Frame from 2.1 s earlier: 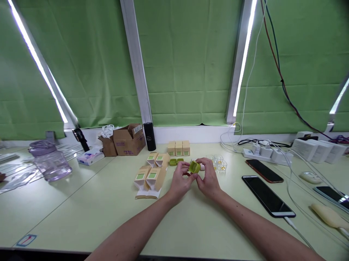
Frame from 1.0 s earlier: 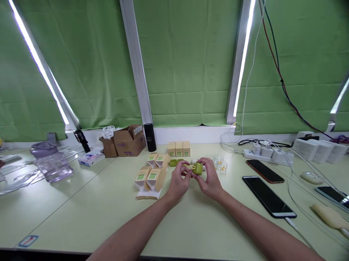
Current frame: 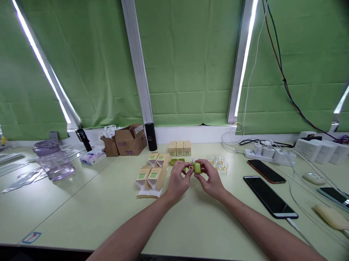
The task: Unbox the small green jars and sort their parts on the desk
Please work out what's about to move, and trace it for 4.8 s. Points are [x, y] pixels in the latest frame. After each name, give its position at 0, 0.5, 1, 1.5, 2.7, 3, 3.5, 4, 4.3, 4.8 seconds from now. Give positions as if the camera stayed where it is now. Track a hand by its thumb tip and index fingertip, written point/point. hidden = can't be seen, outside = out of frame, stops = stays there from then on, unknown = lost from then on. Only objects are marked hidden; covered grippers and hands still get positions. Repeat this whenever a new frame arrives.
right hand: [197, 174]/[195, 162] [196, 175]/[194, 164] [196, 175]/[194, 165] [196, 176]/[194, 165] [197, 170]/[199, 158] [199, 172]/[196, 162] [200, 172]/[195, 163] [202, 170]/[195, 170] [202, 170]/[196, 170] [202, 169]/[197, 173]

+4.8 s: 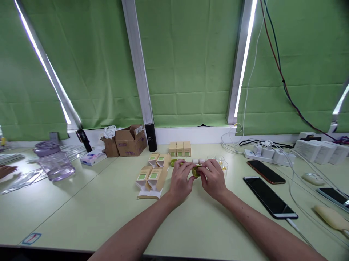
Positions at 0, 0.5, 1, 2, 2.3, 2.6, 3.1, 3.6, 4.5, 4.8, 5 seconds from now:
green jar lid: [196, 171] [195, 170] [195, 169] [187, 163] [181, 158] [179, 158] [179, 158] [180, 157] [183, 159] [183, 158] [180, 155]
left hand: [194, 175]/[198, 165] [193, 174]/[197, 164] [192, 173]/[196, 164] [184, 168]/[186, 158] [182, 163]/[178, 154] [180, 162]/[175, 154] [180, 162]/[175, 154] [181, 162]/[175, 155] [180, 161]/[181, 164] [180, 160]/[181, 163] [180, 157]/[179, 159]
right hand: [202, 170]/[197, 173] [201, 170]/[196, 174] [201, 170]/[196, 174] [197, 173]/[194, 176] [198, 169]/[195, 172] [193, 168]/[190, 170] [189, 166]/[187, 168] [192, 163]/[189, 165] [191, 185]/[188, 184] stops

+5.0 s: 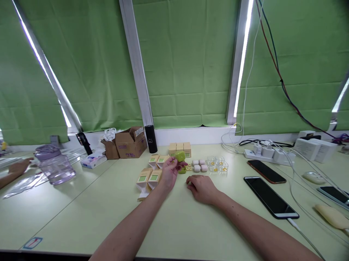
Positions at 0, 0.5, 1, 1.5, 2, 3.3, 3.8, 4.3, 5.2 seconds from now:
green jar lid: [180, 157] [174, 166] [175, 170] [175, 170] [175, 170] hidden hidden [173, 170] [173, 170]
small kraft box with green label: [188, 150] [188, 150] [188, 150] [188, 150] [188, 150] [188, 151] [189, 151] [190, 145] [188, 177]
left hand: [179, 159]/[179, 160] [168, 169]/[171, 173] [168, 171]/[170, 173] [168, 171]/[171, 173] [169, 171]/[171, 173] [184, 155]/[186, 147] [187, 154]/[188, 150] [186, 145]/[186, 140] [184, 179]/[185, 167]
right hand: [191, 186]/[188, 185] [191, 186]/[188, 185] [188, 185]/[184, 176] [186, 184]/[183, 175] [185, 184]/[183, 176] [188, 187]/[186, 185] [188, 188]/[185, 185] [191, 183]/[192, 184] [200, 180]/[201, 181]

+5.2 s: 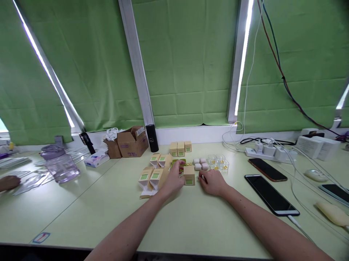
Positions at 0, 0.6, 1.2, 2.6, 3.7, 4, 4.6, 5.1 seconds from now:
left hand: [185, 177]/[185, 165] [181, 176]/[184, 166] [185, 178]/[185, 167] [189, 176]/[193, 170] [193, 182]/[191, 172] [193, 182]/[191, 171] [193, 181]/[190, 169] [193, 181]/[194, 170]
right hand: [201, 178]/[201, 179] [199, 178]/[201, 180] [203, 175]/[198, 174] [199, 176]/[198, 169] [198, 176]/[198, 175] [198, 175]/[198, 175] [200, 169]/[199, 168] [202, 170]/[196, 166]

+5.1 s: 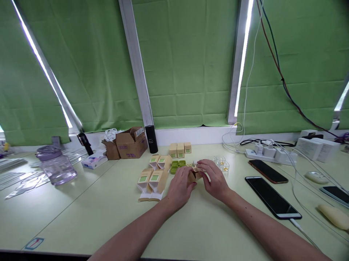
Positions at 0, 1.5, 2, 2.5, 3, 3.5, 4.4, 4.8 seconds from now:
small clear jar with green lid: hidden [192, 174] [192, 173] [193, 174] [193, 173] [195, 175] [198, 171] [201, 177]
left hand: [193, 183]/[194, 172] [191, 181]/[189, 164] [191, 181]/[188, 164] [191, 182]/[188, 164] [191, 181]/[189, 164] [191, 183]/[193, 166] [188, 179]/[192, 163] [188, 178]/[194, 163]
right hand: [203, 172]/[197, 168] [203, 171]/[201, 174] [201, 179]/[198, 172] [199, 180]/[197, 172] [202, 177]/[196, 172] [200, 173]/[198, 173] [201, 166]/[202, 169] [201, 168]/[204, 172]

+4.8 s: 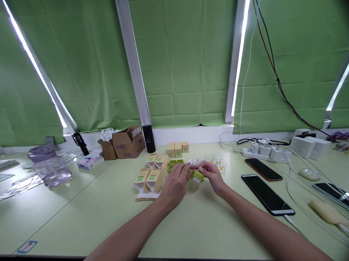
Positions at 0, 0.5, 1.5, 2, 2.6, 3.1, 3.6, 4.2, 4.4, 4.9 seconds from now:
small kraft box with green label: [188, 173] [184, 169] [179, 163] [181, 164] [186, 166] [192, 163] stops
small clear jar with green lid: [198, 176] [199, 174] [195, 179] [195, 182] [194, 186] stops
left hand: [185, 178]/[191, 163] [179, 173]/[186, 159] [179, 164]/[172, 156] [177, 165]/[177, 159] [180, 166]/[182, 162] [183, 166]/[184, 161] [190, 173]/[188, 163] stops
right hand: [198, 167]/[201, 171] [199, 166]/[203, 170] [196, 170]/[194, 172] [195, 177]/[192, 176] [195, 171]/[192, 167] [196, 167]/[194, 166] [196, 165]/[195, 166] [195, 168]/[193, 166] stops

